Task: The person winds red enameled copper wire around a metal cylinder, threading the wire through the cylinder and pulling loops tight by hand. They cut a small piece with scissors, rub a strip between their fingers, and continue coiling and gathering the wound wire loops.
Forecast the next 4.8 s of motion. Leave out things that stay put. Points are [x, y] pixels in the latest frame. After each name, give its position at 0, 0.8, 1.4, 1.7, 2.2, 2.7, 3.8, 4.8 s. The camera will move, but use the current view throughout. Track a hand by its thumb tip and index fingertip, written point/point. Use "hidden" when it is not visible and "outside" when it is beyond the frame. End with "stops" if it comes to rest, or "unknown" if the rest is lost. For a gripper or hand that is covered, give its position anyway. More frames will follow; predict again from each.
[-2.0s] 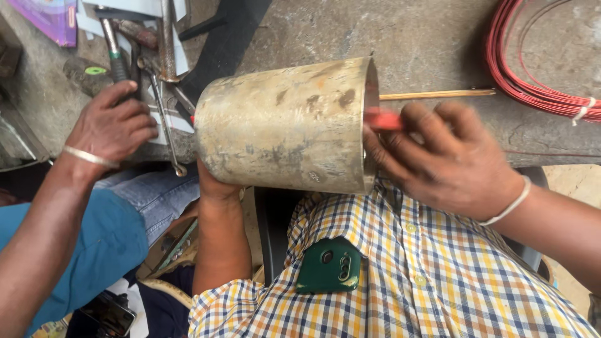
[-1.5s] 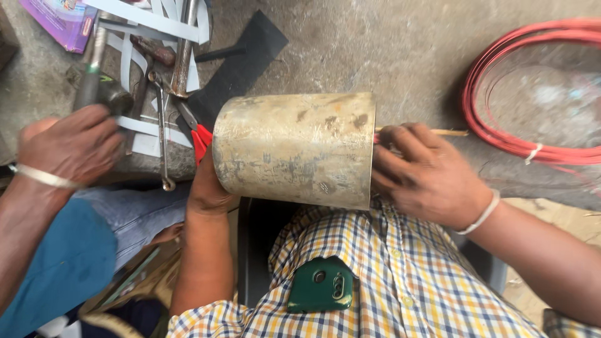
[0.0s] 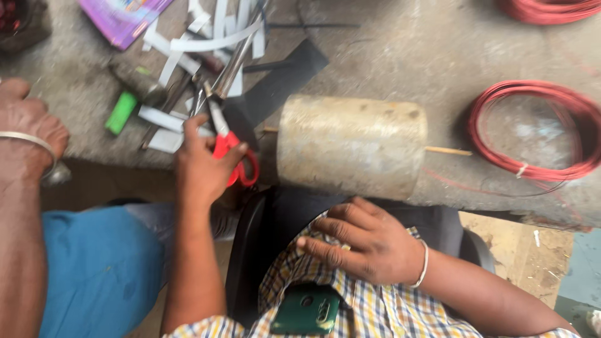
red-handled scissors: [226, 141] [279, 208] [287, 206] [282, 193] [278, 192] [277, 198] [255, 182] [225, 145]
small gray insulation strip: [240, 120] [240, 120] [226, 118] [233, 119] [243, 126] [238, 134] [231, 149] [204, 167]
left hand: [241, 151]/[207, 125] [233, 174]/[231, 163] [233, 135]/[222, 112] [241, 147]/[231, 126] [250, 154]/[233, 122] [238, 147]/[217, 115] [225, 150]/[207, 123] [196, 158]/[184, 143]
right hand: [326, 256]/[303, 238] [297, 235]/[289, 219] [311, 241]/[290, 230] [302, 230]/[289, 222] [296, 226]/[284, 221] [292, 229]/[279, 223] [263, 208]/[257, 209] [234, 208]/[219, 170]

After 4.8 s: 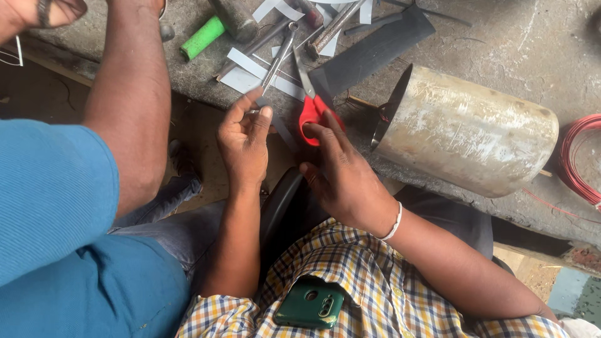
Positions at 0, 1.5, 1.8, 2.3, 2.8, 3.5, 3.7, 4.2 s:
small gray insulation strip: [275, 120] [419, 224] [421, 234] [417, 236] [422, 237] [435, 244] [466, 260] [506, 183]
left hand: [271, 108]/[262, 89] [418, 232]/[416, 224] [424, 238]/[432, 227] [417, 250]/[419, 233] [429, 250]/[433, 236] [449, 252]/[453, 243] [460, 257]/[466, 248] [372, 136]/[373, 129]
right hand: [305, 167]/[307, 122] [417, 231]/[433, 209] [425, 242]/[438, 224] [424, 246]/[440, 223] [439, 257]/[461, 233] [471, 259]/[482, 256] [476, 269]/[488, 258] [510, 206]/[525, 185]

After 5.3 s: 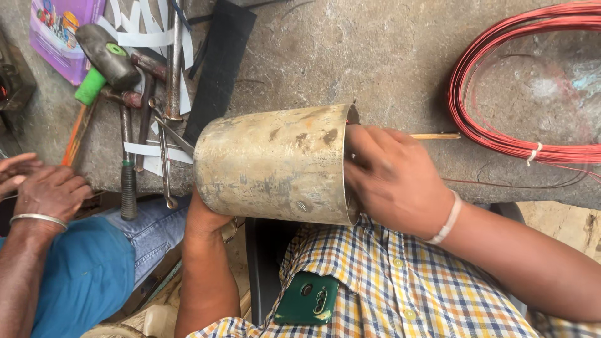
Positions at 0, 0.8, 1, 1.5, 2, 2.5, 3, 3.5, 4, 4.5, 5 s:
metal cylinder: [276, 165] [276, 164] [278, 165] [279, 162] [284, 160] [286, 156] [279, 166] [276, 154] [274, 154] stops
thin wooden stick: [427, 136] [427, 136] [427, 136] [427, 136] [370, 135] [331, 69] [331, 69] [322, 94] [368, 120] [424, 151] [424, 151]
red wire winding bundle: hidden hidden hidden hidden hidden hidden [346, 205] [347, 195] [343, 190] hidden hidden
left hand: [245, 177]/[236, 144] [253, 181]/[239, 145] [259, 188]/[242, 145] [259, 185]/[240, 145] [207, 172]/[205, 156] [246, 215]/[237, 191] [213, 194]/[220, 198] [205, 183]/[214, 181] [243, 181]/[229, 143] [228, 163]/[231, 135] [217, 147]/[231, 132]
right hand: [354, 178]/[338, 157] [354, 183]/[345, 164] [359, 189]/[347, 167] [358, 189]/[347, 168] [410, 155]/[399, 136] [350, 241]/[365, 216] [393, 192]/[382, 188] [410, 158]/[393, 131] [346, 183]/[348, 148] [346, 181]/[344, 167] [343, 174]/[340, 151]

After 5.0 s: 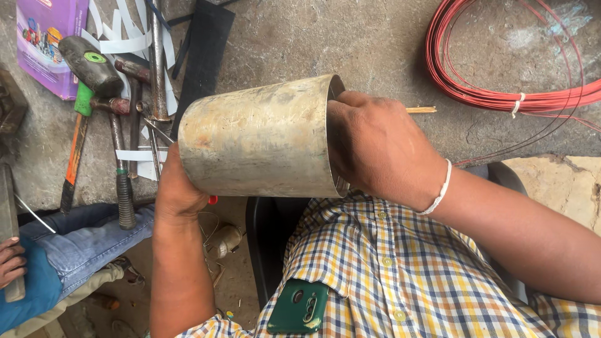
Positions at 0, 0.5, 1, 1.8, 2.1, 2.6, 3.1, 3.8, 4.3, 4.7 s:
left hand: [207, 136]/[220, 122] [234, 151]/[217, 119] [233, 157]/[186, 114] [234, 155]/[204, 114] [230, 159]/[201, 121] [221, 152]/[194, 118] [243, 165]/[208, 121] [243, 169]/[185, 123] [247, 161]/[208, 115] [247, 161]/[215, 117]
right hand: [335, 145]/[329, 121] [328, 150]/[320, 112] [324, 142]/[319, 113] [318, 137]/[319, 114] [320, 135]/[317, 113] [321, 137]/[313, 111] [322, 136]/[316, 107] [326, 143]/[320, 110] [326, 139]/[320, 106] [328, 138]/[320, 118]

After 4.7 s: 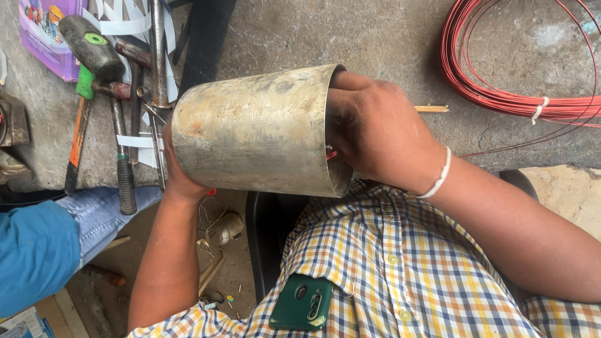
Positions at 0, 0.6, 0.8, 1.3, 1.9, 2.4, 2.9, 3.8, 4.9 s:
metal cylinder: [260, 130] [259, 132] [256, 135] [262, 143] [274, 135] [283, 122] stops
red-handled scissors: [161, 120] [161, 120] [161, 120] [161, 120] [161, 120] [161, 120] [165, 155] [249, 189] [235, 191]
small gray insulation strip: hidden hidden hidden hidden hidden [195, 112] [195, 112] [178, 112] [160, 130]
red wire winding bundle: [332, 154] [325, 156] [322, 158] [317, 163] [263, 150] [214, 137] stops
left hand: [245, 154]/[213, 107] [234, 157]/[214, 122] [228, 149]/[207, 114] [208, 138]/[217, 119] [207, 109]/[231, 99] [115, 133]/[99, 116] [161, 178]/[162, 168] [174, 138]/[157, 125] [165, 171]/[131, 149]
right hand: [329, 136]/[322, 115] [325, 142]/[319, 118] [327, 141]/[320, 110] [325, 154]/[311, 119] [335, 106]/[347, 59] [247, 269]/[251, 253] [201, 173]/[173, 139] [271, 230]/[268, 202] [248, 229]/[251, 204]

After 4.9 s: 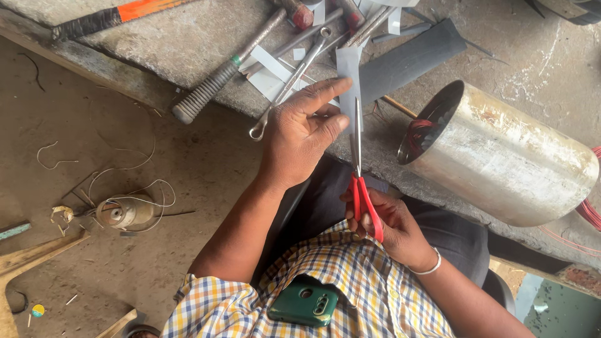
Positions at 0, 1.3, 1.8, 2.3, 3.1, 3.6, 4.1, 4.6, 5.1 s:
red-handled scissors: [358, 178] [356, 159] [347, 156] [325, 108] [333, 106] stops
small gray insulation strip: [349, 86] [347, 111] [332, 113] [278, 140] [394, 210] [441, 253] [452, 256] [435, 251] [422, 244]
left hand: [345, 121]/[347, 83] [344, 126]/[341, 86] [327, 119]/[324, 81] [268, 129]/[269, 116] [393, 223]/[399, 211] [452, 276]/[457, 258] [463, 275]/[467, 262] [458, 270]/[464, 256] [451, 268]/[460, 251]
right hand: [363, 218]/[344, 198] [357, 193]/[341, 184] [345, 186]/[335, 181] [339, 149]/[338, 127] [410, 220]/[416, 202] [451, 271]/[467, 242] [460, 261]/[474, 251] [456, 261]/[476, 246] [456, 265]/[475, 248]

